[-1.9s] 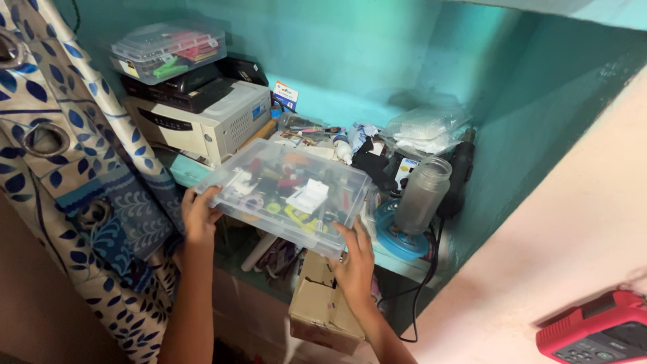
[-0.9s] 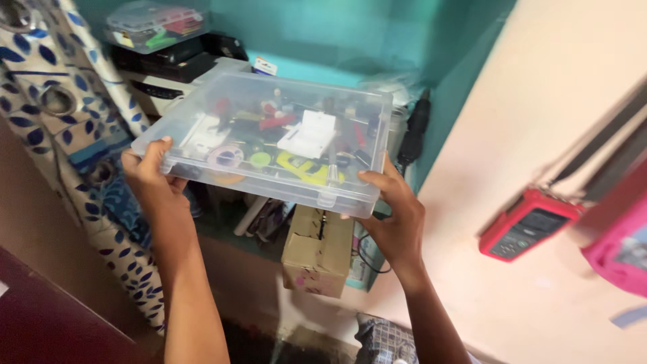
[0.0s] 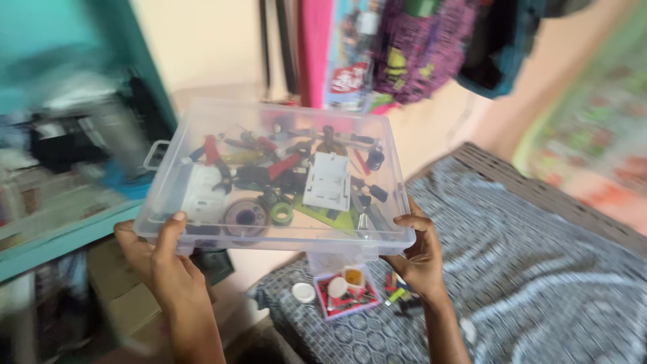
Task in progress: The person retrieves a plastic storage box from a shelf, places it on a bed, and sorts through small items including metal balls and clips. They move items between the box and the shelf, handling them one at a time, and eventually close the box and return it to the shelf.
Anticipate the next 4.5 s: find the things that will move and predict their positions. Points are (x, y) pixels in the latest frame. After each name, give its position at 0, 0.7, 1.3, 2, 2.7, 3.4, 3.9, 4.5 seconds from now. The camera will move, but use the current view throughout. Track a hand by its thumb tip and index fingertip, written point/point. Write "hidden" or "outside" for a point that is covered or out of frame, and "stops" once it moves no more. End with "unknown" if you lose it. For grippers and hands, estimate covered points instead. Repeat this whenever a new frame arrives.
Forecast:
large clear plastic storage box: (278, 180) (412, 259) (397, 287) (406, 282) (408, 280) (408, 280) hidden hidden
left hand: (179, 219)/(145, 207) (369, 244)/(355, 233) (373, 264)/(364, 254) (392, 270)/(393, 251) (369, 238)/(368, 209) (135, 248)/(96, 223) outside outside
right hand: (378, 253)/(399, 224) (456, 324)/(482, 304) (418, 337)/(432, 330) (417, 319)/(432, 308) (383, 242)/(403, 221) (135, 272)/(133, 233) outside outside

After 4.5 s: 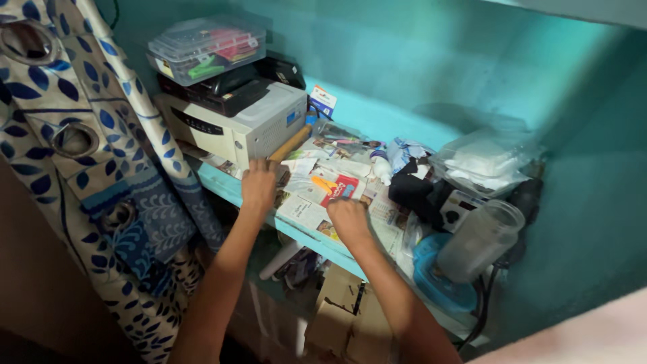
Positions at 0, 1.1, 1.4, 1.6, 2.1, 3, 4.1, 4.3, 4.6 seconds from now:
clear jar of pens: (337, 134) (337, 134) (337, 134) (331, 136) (339, 117) (341, 93) stops
white glue bottle: (381, 167) (381, 167) (381, 167) (381, 167) (381, 167) (376, 159) (332, 89) stops
white and blue plastic packet: (404, 154) (404, 154) (404, 154) (404, 154) (404, 154) (404, 154) (404, 154) (402, 158) (392, 165)
left hand: (271, 181)/(273, 163) (303, 202)/(305, 184) (316, 163)/(315, 147) (335, 149)/(344, 123) (345, 124)/(335, 100) (367, 166)/(383, 156) (362, 153)/(376, 128) (386, 156)/(421, 143) (393, 154)/(422, 152)
right hand: (338, 211)/(338, 212) (320, 184)/(339, 166) (319, 190)/(338, 172) (320, 191)/(340, 174) (322, 199)/(343, 183) (331, 196)/(344, 182) (338, 194)/(346, 186) (340, 195)/(347, 191) (338, 186)/(344, 188)

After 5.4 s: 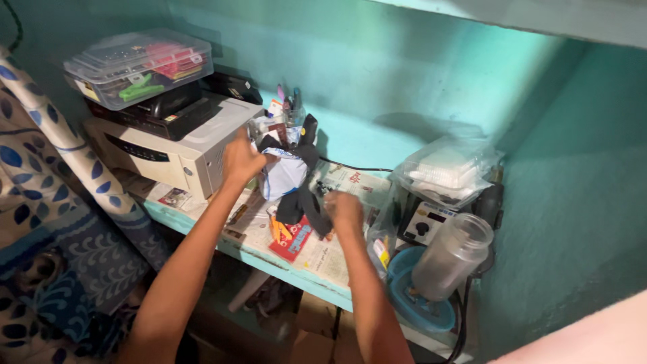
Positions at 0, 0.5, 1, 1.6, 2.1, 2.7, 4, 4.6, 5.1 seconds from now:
white and blue plastic packet: (282, 170) (272, 179) (270, 170) stops
handful of small metal connectors: (323, 188) (323, 188) (337, 185) (353, 182) (354, 178) (355, 185) (355, 185) (344, 178) (332, 183)
left hand: (275, 159)/(249, 139) (268, 178)/(240, 151) (279, 173)/(242, 126) (330, 167)/(330, 164) (332, 165)/(333, 164) (327, 181)/(329, 170) (331, 184)/(330, 170) (340, 176)/(336, 166) (264, 187)/(263, 154)
right hand: (329, 202)/(330, 197) (328, 192)/(336, 180) (330, 185)/(337, 181) (352, 179)/(351, 178) (376, 185)/(357, 168) (379, 186)/(356, 174) (382, 186)/(355, 172) (364, 173)/(347, 164) (339, 169)/(334, 173)

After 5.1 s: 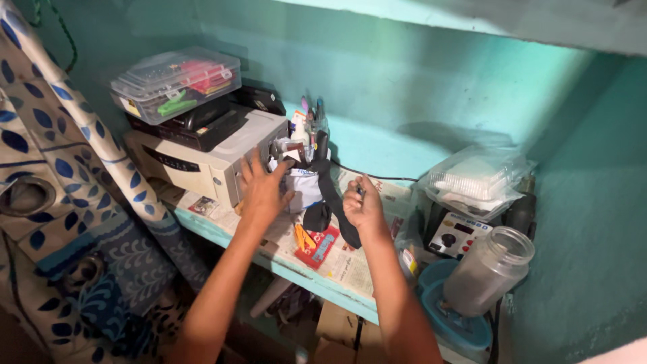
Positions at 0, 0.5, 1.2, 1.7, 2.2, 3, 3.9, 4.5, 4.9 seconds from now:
white and blue plastic packet: (300, 184) (292, 178) (303, 172) (303, 151) (295, 174) (324, 186) stops
black elastic strap: (330, 202) (322, 198) (330, 187) (331, 196) (323, 199) (337, 219) (390, 169) (375, 349) outside
handful of small metal connectors: (359, 191) (336, 171) (351, 149) hidden hidden (353, 220) (414, 231) (445, 314) outside
left hand: (290, 192)/(290, 159) (285, 210)/(295, 204) (300, 162)/(288, 134) (297, 141)/(284, 119) (295, 172)/(268, 143) (330, 234)/(340, 215) (355, 138)/(371, 117) (340, 270)/(348, 249) outside
right hand: (363, 175)/(359, 179) (323, 167)/(334, 167) (332, 144)/(336, 150) (339, 213)/(351, 214) (336, 212)/(345, 214) (340, 227)/(349, 224) (428, 212)/(406, 203) (464, 297)/(447, 256) outside

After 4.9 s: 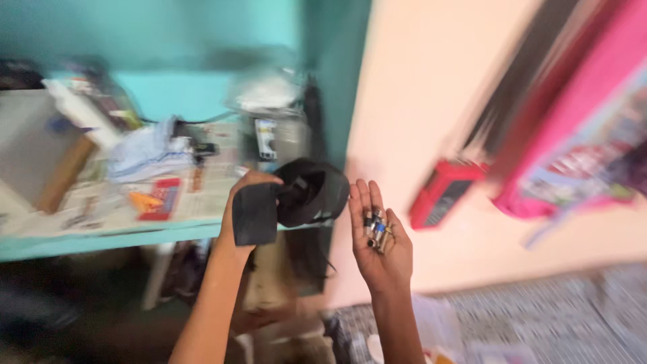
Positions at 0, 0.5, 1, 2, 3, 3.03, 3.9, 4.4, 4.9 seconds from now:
black elastic strap: (288, 200) (474, 332) outside outside outside outside outside stops
handful of small metal connectors: (378, 231) outside outside outside outside outside outside outside outside
left hand: (271, 192)/(278, 185) (472, 327)/(480, 318) outside outside outside outside outside outside outside
right hand: (390, 209)/(374, 182) outside outside outside outside outside outside outside outside

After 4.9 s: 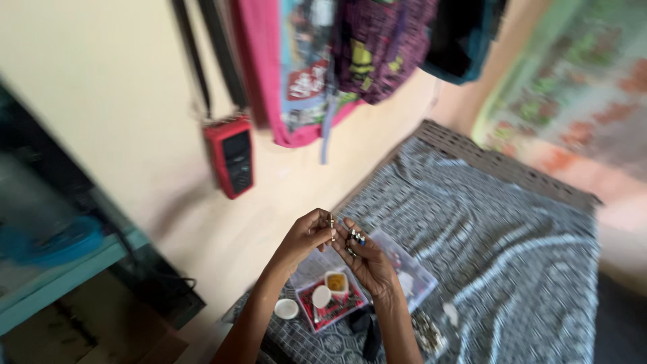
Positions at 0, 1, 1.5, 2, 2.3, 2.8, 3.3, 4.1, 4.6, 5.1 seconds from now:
handful of small metal connectors: (355, 240) (21, 307) outside outside outside outside outside outside outside outside
left hand: (334, 232)/(335, 227) outside outside outside unknown
right hand: (352, 240)/(346, 221) (24, 300)/(0, 303) outside outside outside outside outside outside outside outside

